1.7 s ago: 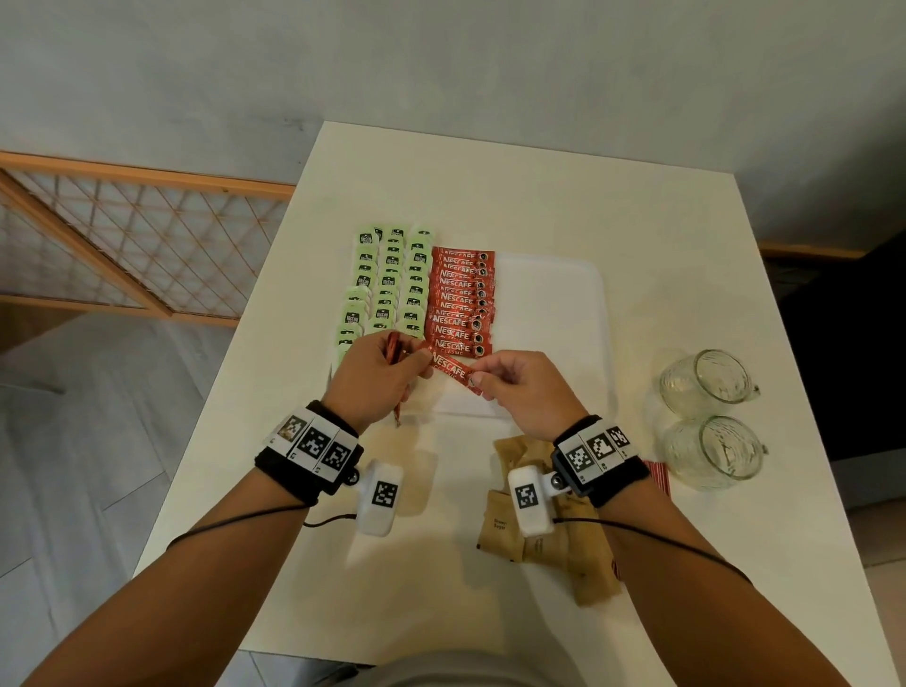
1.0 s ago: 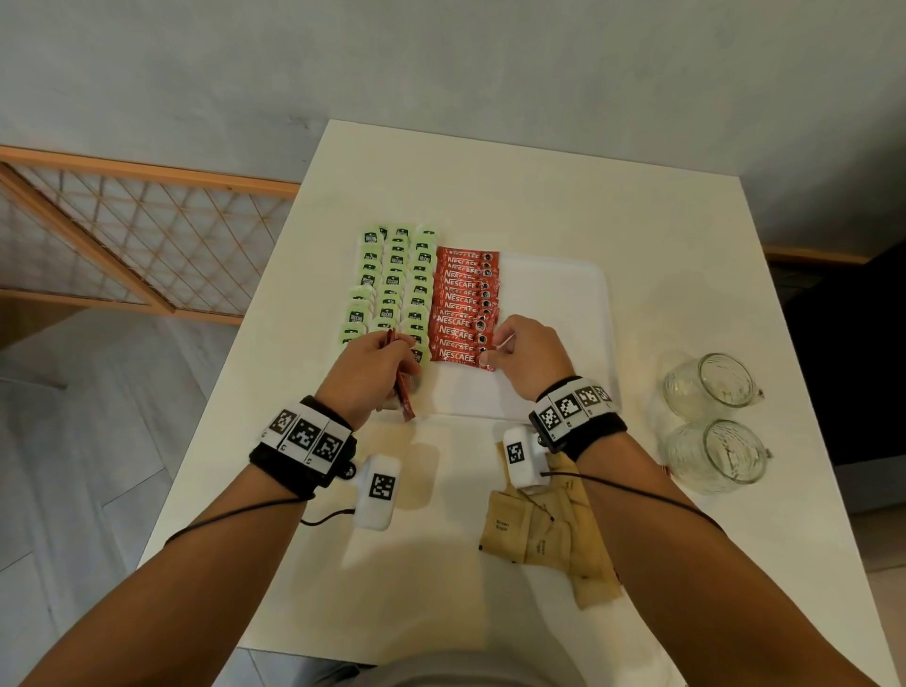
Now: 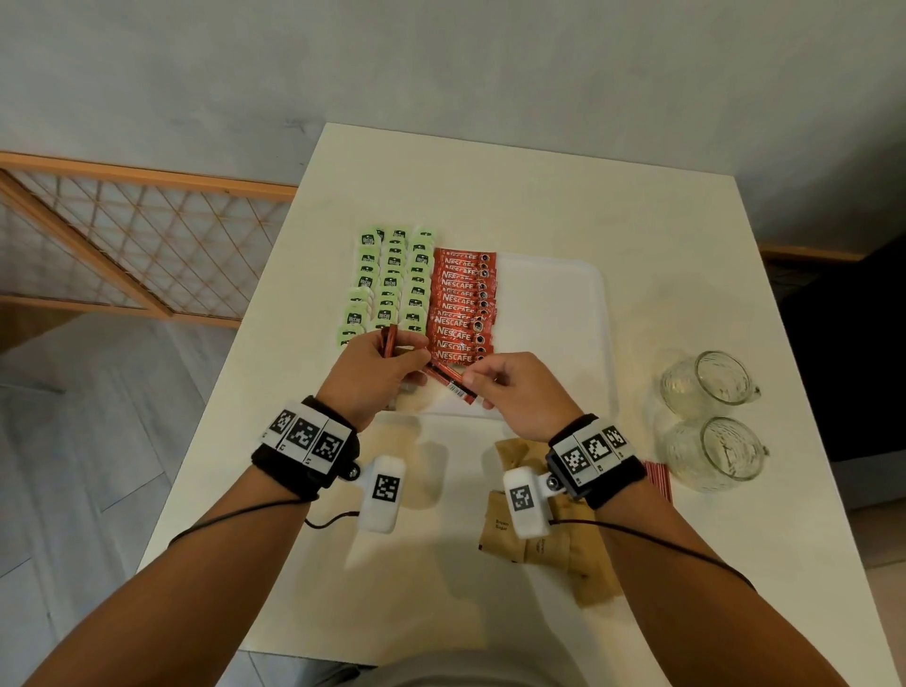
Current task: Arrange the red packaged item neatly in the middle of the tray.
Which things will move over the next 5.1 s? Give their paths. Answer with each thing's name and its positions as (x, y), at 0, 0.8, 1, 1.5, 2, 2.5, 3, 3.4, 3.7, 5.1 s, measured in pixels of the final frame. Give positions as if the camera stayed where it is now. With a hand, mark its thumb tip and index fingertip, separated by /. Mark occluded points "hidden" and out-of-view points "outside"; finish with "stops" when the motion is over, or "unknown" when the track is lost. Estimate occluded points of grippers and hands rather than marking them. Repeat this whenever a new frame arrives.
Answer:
red Nescafe sachet: (450, 380) (444, 375) (453, 385) (443, 357) (456, 381) (460, 367) stops
red Nescafe sachet: hidden hidden hidden hidden hidden hidden (430, 375) (441, 380) (442, 378) (456, 382)
red Nescafe sachet: hidden hidden hidden hidden hidden hidden (398, 361) (398, 356) (406, 360) (408, 380)
left hand: (424, 352)/(427, 348) (425, 362)/(431, 368) (426, 373)/(434, 363) (439, 354)/(440, 364) (439, 363)/(431, 361) (401, 376)/(418, 364) (417, 373)/(419, 384) (424, 374)/(417, 384) (438, 388)/(434, 377) (393, 383)/(423, 371)
right hand: (464, 374)/(461, 381) (460, 382)/(458, 377) (467, 384)/(462, 377) (457, 375)/(455, 377) (469, 379)/(462, 375) (479, 364)/(478, 367) (472, 364)/(492, 363) (461, 352)/(477, 365) (455, 378)/(454, 389) (470, 378)/(485, 371)

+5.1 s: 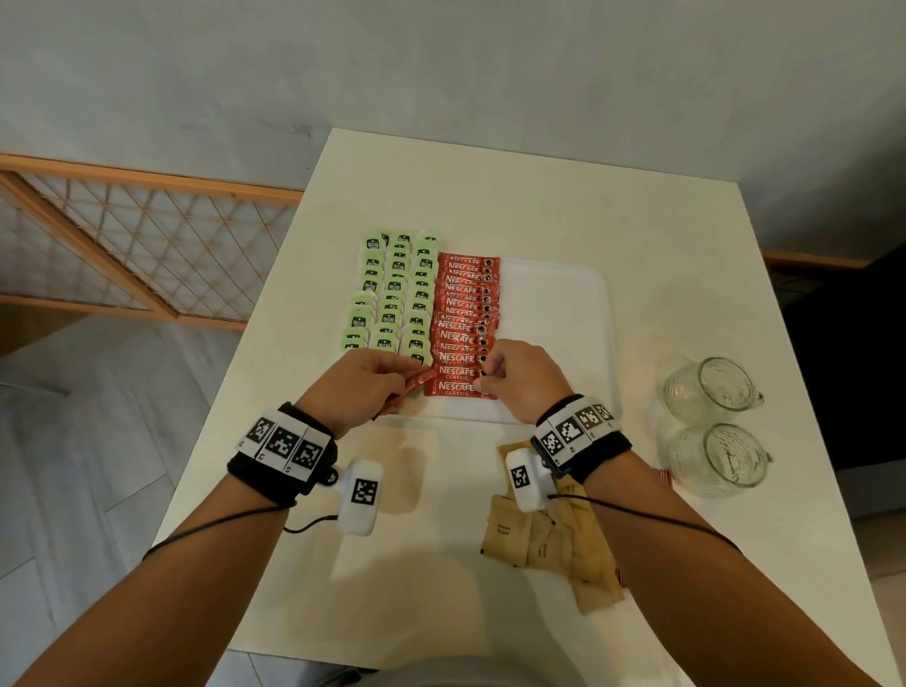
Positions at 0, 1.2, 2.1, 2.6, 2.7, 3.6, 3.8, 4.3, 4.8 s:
red Nescafe sachet: (412, 384) (455, 381) (458, 405) (466, 411) stops
left hand: (397, 387)/(426, 375) (426, 375)/(434, 376) (430, 394)/(422, 392) (434, 391)/(423, 385) (447, 383)/(444, 362) (464, 392)/(460, 357) (464, 392)/(460, 357) (466, 389)/(463, 358) (480, 420)/(478, 396)
right hand: (472, 382)/(487, 375) (481, 387)/(481, 375) (480, 401)/(493, 399) (506, 371)/(502, 360) (509, 370)/(501, 361) (501, 367)/(491, 350) (500, 365)/(486, 352) (503, 366)/(499, 347) (522, 390)/(515, 376)

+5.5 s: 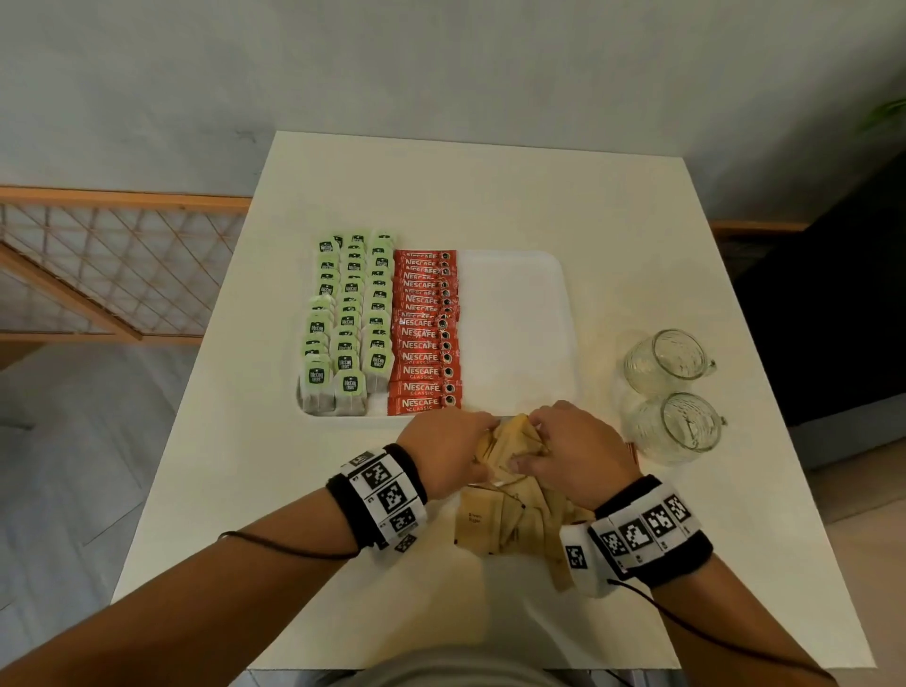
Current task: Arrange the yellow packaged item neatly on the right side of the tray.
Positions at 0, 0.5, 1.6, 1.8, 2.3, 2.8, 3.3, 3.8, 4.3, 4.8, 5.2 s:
yellow-brown sugar packet: (515, 441) (510, 442) (513, 416) (510, 405) (509, 404) (514, 407) (497, 367) (488, 285) (477, 267) (476, 258) (474, 256)
yellow-brown sugar packet: hidden hidden hidden hidden (471, 394) (457, 398) (444, 378) (441, 343) (443, 306) (442, 303) (453, 304)
left hand: (497, 469)/(501, 424) (486, 463)/(488, 422) (479, 408)/(503, 405) (474, 373)/(506, 383) (489, 392)/(501, 396) (487, 397)/(488, 405) (478, 378)/(482, 378) (447, 357)/(456, 336) (452, 317)/(455, 322) (443, 321)/(447, 316) (437, 312)/(443, 316)
right hand: (506, 462)/(523, 431) (517, 455)/(522, 442) (520, 427)/(513, 411) (515, 410)/(507, 403) (525, 399)/(524, 391) (511, 428)/(506, 421) (506, 381)/(498, 387) (502, 290)/(496, 303) (487, 269)/(486, 293) (493, 259)/(482, 270) (489, 257)/(479, 267)

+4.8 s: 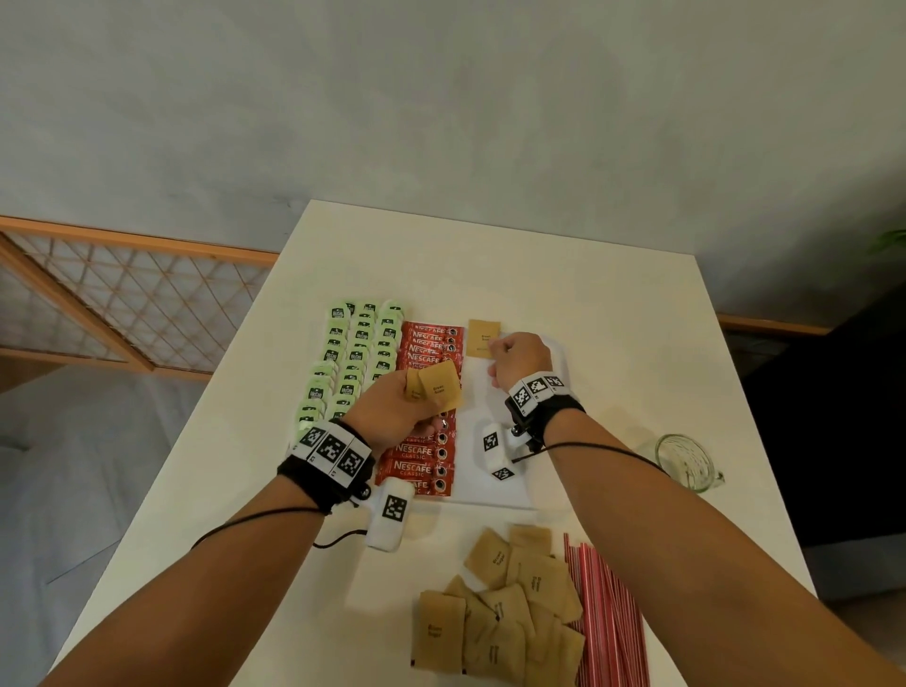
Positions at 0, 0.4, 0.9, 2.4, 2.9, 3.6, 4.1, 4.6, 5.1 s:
yellow-brown sugar packet: (442, 385) (452, 387) (451, 381) (511, 337) stops
yellow-brown sugar packet: (413, 384) (418, 381) (415, 378) (421, 386) (428, 393) (449, 402) (461, 386) (482, 354) (478, 352)
left hand: (442, 402)/(446, 397) (437, 392)/(442, 396) (435, 392)/(439, 391) (435, 387)/(441, 383) (423, 375)/(443, 377) (444, 387)/(440, 396) (440, 380)/(439, 382) (456, 469)/(455, 484) (446, 480)/(449, 492)
right hand: (499, 340)/(488, 350) (495, 338)/(485, 347) (488, 334)/(492, 350) (517, 343)/(517, 357) (513, 343)/(521, 347) (468, 386)/(468, 410) (475, 388)/(481, 408) (494, 357)/(502, 381) (488, 354)/(501, 376)

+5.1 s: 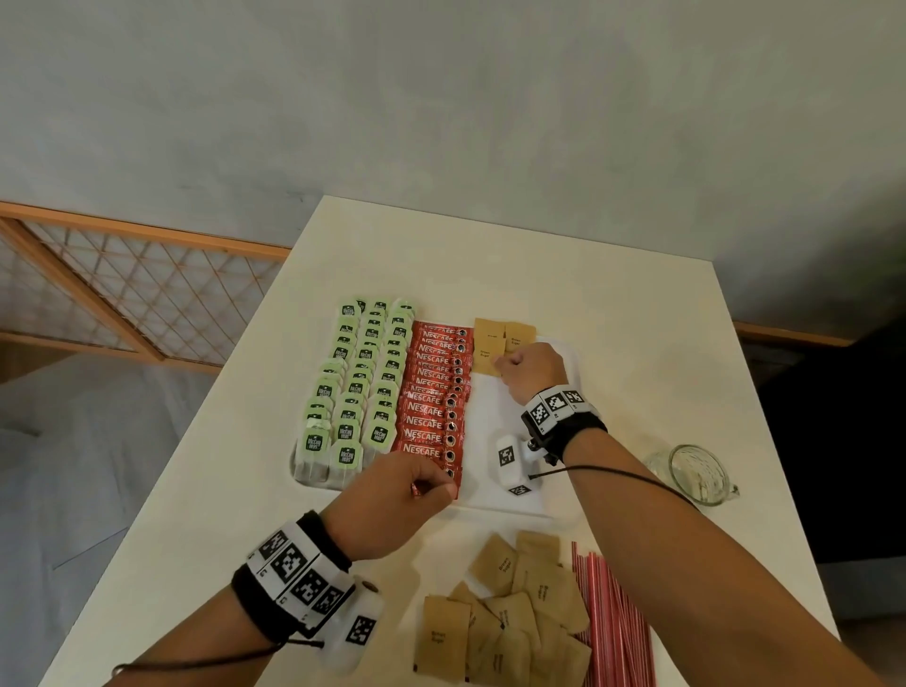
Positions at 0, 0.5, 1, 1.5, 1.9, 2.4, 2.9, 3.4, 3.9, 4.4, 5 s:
yellow-brown sugar packet: hidden (554, 593) (554, 593) (546, 611) (546, 605) (536, 601) (493, 589) (490, 530) (487, 485) (516, 367) (517, 358)
yellow-brown sugar packet: (443, 637) (443, 637) (443, 637) (446, 651) (433, 648) (452, 578) (454, 554) (452, 515) (443, 477) (449, 433) (447, 439)
left hand: (453, 484)/(456, 497) (453, 497)/(454, 503) (471, 582)/(473, 552) (460, 647)/(464, 583) (447, 606)/(439, 595) (454, 548)/(449, 555) (463, 516)/(478, 538) (474, 531)/(486, 526) (465, 492)/(473, 493) (459, 436)/(463, 450) (454, 442)/(459, 451)
right hand: (498, 357)/(511, 380) (497, 357)/(511, 387) (506, 513)/(517, 502) (530, 616)/(540, 560) (543, 592)/(548, 577) (536, 553)/(539, 555) (493, 545)/(484, 541) (495, 502)/(494, 486) (500, 483)/(495, 497) (533, 363)/(529, 380) (535, 360)/(533, 377)

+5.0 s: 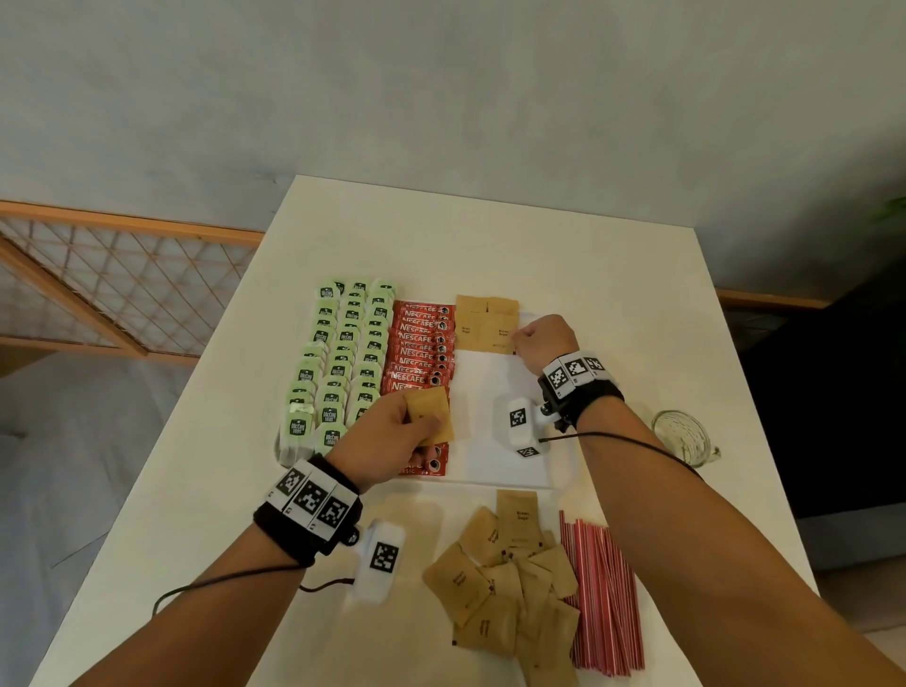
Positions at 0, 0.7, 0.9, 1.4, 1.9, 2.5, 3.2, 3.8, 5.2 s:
yellow-brown sugar packet: (429, 415) (429, 409) (427, 403) (442, 414) (482, 349) (468, 349) stops
yellow-brown sugar packet: (483, 535) (483, 535) (483, 535) (483, 535) (483, 535) (483, 535) (483, 535) (485, 531) (450, 452)
yellow-brown sugar packet: (518, 517) (518, 517) (518, 517) (518, 517) (518, 517) (518, 517) (518, 517) (515, 511) (491, 465)
left hand: (437, 418)/(443, 426) (433, 418)/(436, 409) (423, 413)/(431, 409) (435, 412)/(452, 419) (421, 440)/(423, 445) (403, 459)/(404, 461) (443, 493)/(440, 484) (486, 554)/(501, 498) (459, 446)/(462, 437)
right hand: (518, 334)/(517, 351) (517, 335)/(520, 353) (497, 340)/(500, 347) (453, 420)/(457, 437) (491, 350)/(498, 375) (478, 351)/(492, 370) (481, 440)/(491, 448) (501, 525)/(526, 522) (498, 461)/(496, 472)

